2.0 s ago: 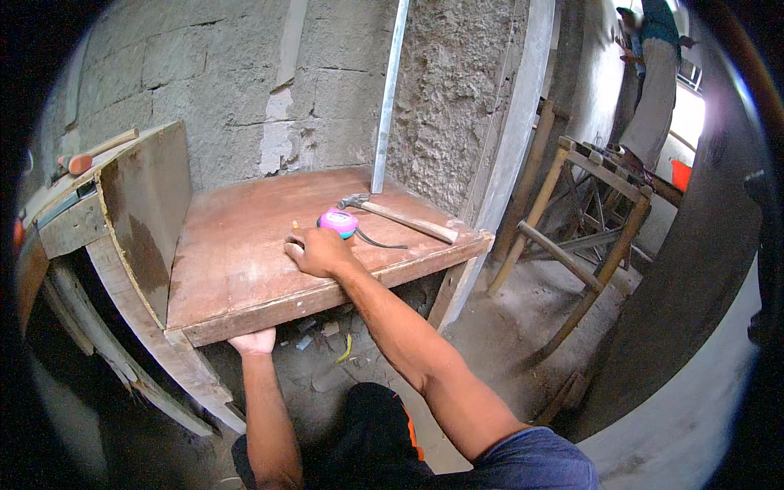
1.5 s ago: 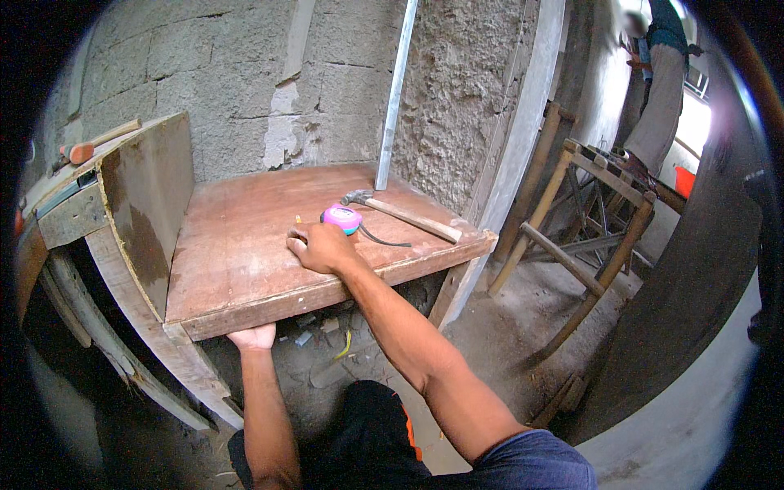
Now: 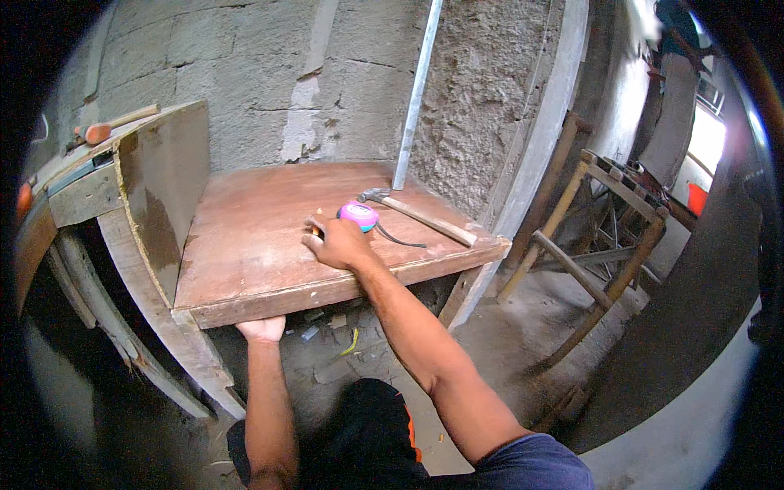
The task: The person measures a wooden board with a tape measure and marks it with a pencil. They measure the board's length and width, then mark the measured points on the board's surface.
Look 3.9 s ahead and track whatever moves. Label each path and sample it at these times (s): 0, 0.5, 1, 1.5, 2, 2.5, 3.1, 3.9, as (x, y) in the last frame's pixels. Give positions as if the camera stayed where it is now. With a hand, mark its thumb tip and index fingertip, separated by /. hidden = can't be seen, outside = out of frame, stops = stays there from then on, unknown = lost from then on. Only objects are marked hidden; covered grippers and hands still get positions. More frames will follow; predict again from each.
left hand: (224, 294)/(249, 267) (224, 294)/(248, 266) (224, 294)/(248, 267) (225, 293)/(249, 266) (224, 294)/(249, 270) (225, 298)/(248, 272) (247, 310)/(263, 303) (241, 306)/(225, 275)

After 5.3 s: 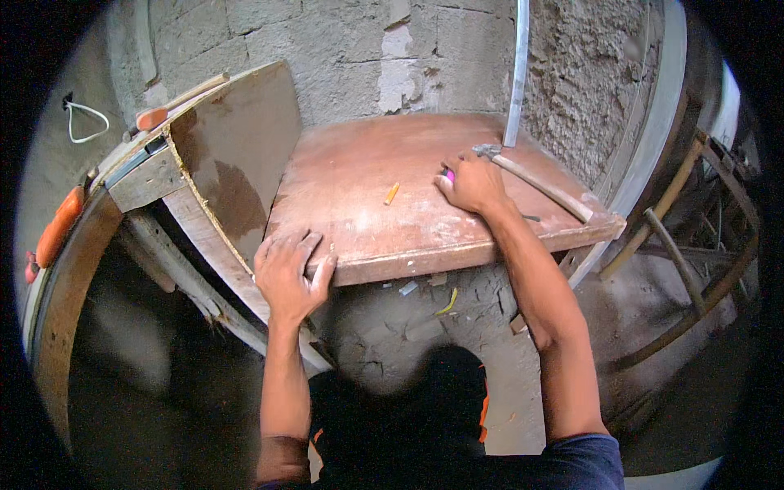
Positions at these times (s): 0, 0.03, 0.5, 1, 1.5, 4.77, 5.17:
pink and teal tape measure: (450, 176) (451, 178) (460, 367) (511, 389) (531, 467) hidden (567, 402)
left hand: (325, 256)/(314, 237) (324, 256)/(312, 238) (438, 356)/(442, 353) (401, 274)/(404, 275) (362, 237)/(369, 234) (504, 211)/(520, 210) (507, 214)/(522, 212)
right hand: (439, 180)/(450, 165) (441, 180)/(452, 165) (448, 381)/(455, 340) (496, 392)/(494, 374) (528, 449)/(529, 454) unknown

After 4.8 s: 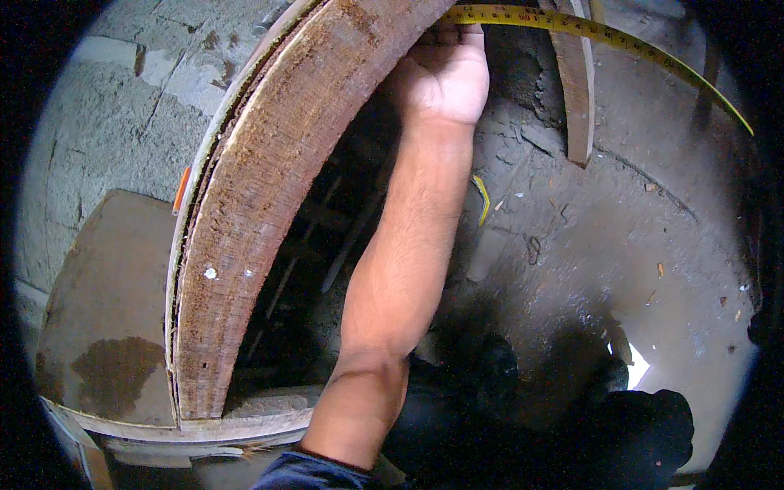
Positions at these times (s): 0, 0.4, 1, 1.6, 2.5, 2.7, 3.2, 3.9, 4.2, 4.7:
pink and teal tape measure: hidden (746, 234) (673, 370) hidden hidden hidden hidden hidden hidden hidden
left hand: (368, 24)/outside (380, 24)/(396, 0) (625, 189)/(630, 195) (657, 259)/(660, 264) (656, 263)/(658, 266) (657, 262)/(659, 265) (658, 258)/(661, 263) (662, 262)/(666, 268) (668, 265)/(672, 273) (672, 270)/(675, 278)

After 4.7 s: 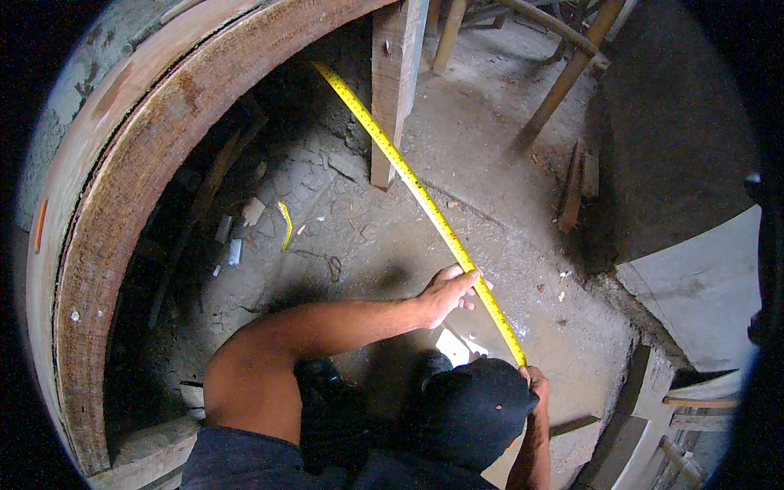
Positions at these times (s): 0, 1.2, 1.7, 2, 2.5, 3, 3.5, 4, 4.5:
pink and teal tape measure: hidden (498, 320) (479, 236) (461, 203) (486, 211) (485, 222) stops
left hand: (477, 273)/(482, 278) (501, 213)/(504, 221) (443, 123)/(454, 134) (425, 150)/(427, 154) (318, 195)/(318, 189) (336, 188)/(341, 177) (321, 177)/(325, 174) (327, 190)/(333, 180) (336, 190)/(346, 173)
right hand: (523, 370)/(521, 380) (508, 279)/(502, 288) (476, 185)/(478, 195) (453, 155)/(456, 166) (486, 177)/(496, 191) (472, 193)/(483, 203) (465, 200)/(478, 205) stops

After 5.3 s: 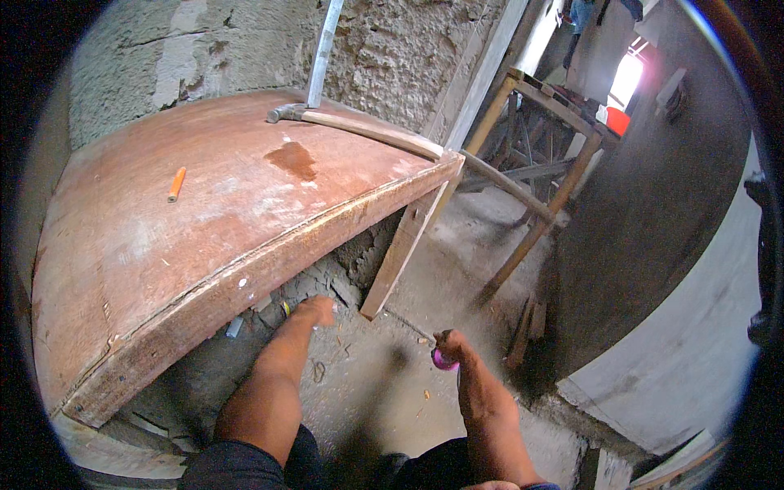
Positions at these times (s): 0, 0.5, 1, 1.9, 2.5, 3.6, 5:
left hand: (326, 319)/(328, 313) (326, 317)/(326, 309) (327, 317)/(327, 309) (338, 254)/(339, 256) (300, 196)/(319, 195) (346, 211)/(384, 193) (360, 212)/(402, 228)

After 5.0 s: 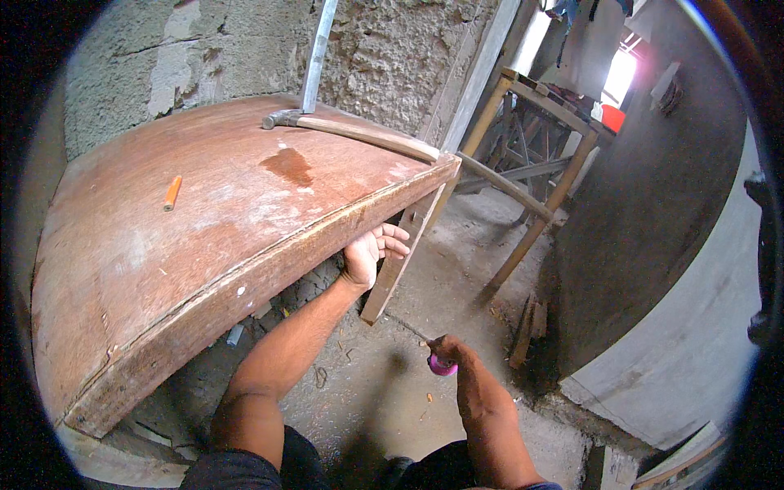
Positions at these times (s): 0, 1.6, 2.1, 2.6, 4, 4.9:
pink and teal tape measure: (441, 364) (513, 363) (574, 469) outside (347, 247) (412, 329)
short orange pencil: (173, 192) (173, 192) (173, 192) hidden (264, 142) (266, 113)
left hand: (358, 217)/(401, 232) (514, 372)/(504, 346) (517, 456)/(514, 462) outside/(404, 485) (281, 219)/(283, 250) (337, 302)/(364, 323)
right hand: (432, 352)/(429, 348) (549, 262)/(533, 287) (538, 79)/(524, 95) (199, 219)/(191, 220) (260, 181)/(259, 182) (260, 155)/(258, 156)

